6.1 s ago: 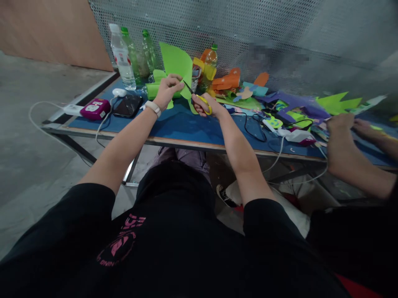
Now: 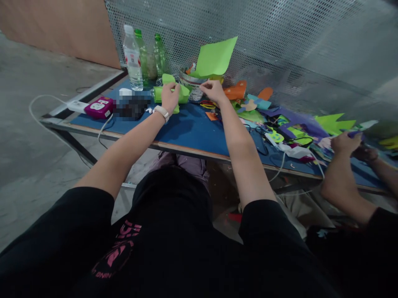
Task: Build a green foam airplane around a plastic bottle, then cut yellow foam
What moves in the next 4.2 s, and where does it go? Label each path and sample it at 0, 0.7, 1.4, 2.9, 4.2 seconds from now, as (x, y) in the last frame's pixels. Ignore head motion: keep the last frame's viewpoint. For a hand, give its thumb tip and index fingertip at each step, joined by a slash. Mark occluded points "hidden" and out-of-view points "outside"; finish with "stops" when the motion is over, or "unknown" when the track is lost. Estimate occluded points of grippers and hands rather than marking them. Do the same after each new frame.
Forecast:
green foam bottle airplane: (170, 94) (174, 94) (176, 82) hidden (187, 80)
small green foam piece: (178, 86) (193, 100) (192, 103) (200, 94) (201, 95)
left hand: (194, 79)/(175, 90) (171, 91)/(164, 80) (165, 99)/(152, 60) unknown
right hand: (193, 87)/(203, 86) (185, 96)/(194, 102) (182, 99)/(192, 104) (188, 88)/(197, 97) (188, 93)/(194, 99)

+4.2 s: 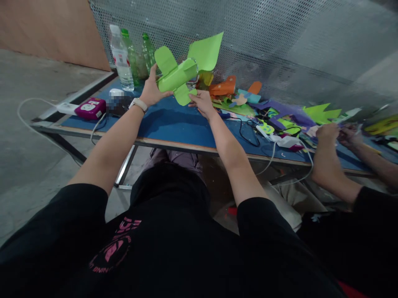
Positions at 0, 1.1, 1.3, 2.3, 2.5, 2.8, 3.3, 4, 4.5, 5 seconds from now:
green foam bottle airplane: (177, 77) (170, 70) stops
small green foam piece: (193, 93) (189, 114) stops
blue hot glue gun: (224, 116) (224, 116) (224, 116) (224, 116) (224, 116) (218, 112) (225, 81) (211, 90) (210, 90) hidden
left hand: (179, 94)/(161, 62) (176, 85)/(153, 62) (176, 87)/(153, 62) (175, 87)/(154, 60) (177, 86)/(156, 63) (180, 82)/(168, 71) (175, 87)/(152, 62) (177, 78)/(152, 62) (178, 85)/(153, 62) (179, 86)/(155, 61)
right hand: (180, 91)/(186, 96) (222, 117)/(215, 111) (213, 107)/(208, 104) (201, 103)/(196, 101) (228, 111)/(220, 106) (219, 122)/(215, 114) (216, 90)/(221, 83) (201, 87)/(198, 100) (197, 88)/(197, 100) unknown

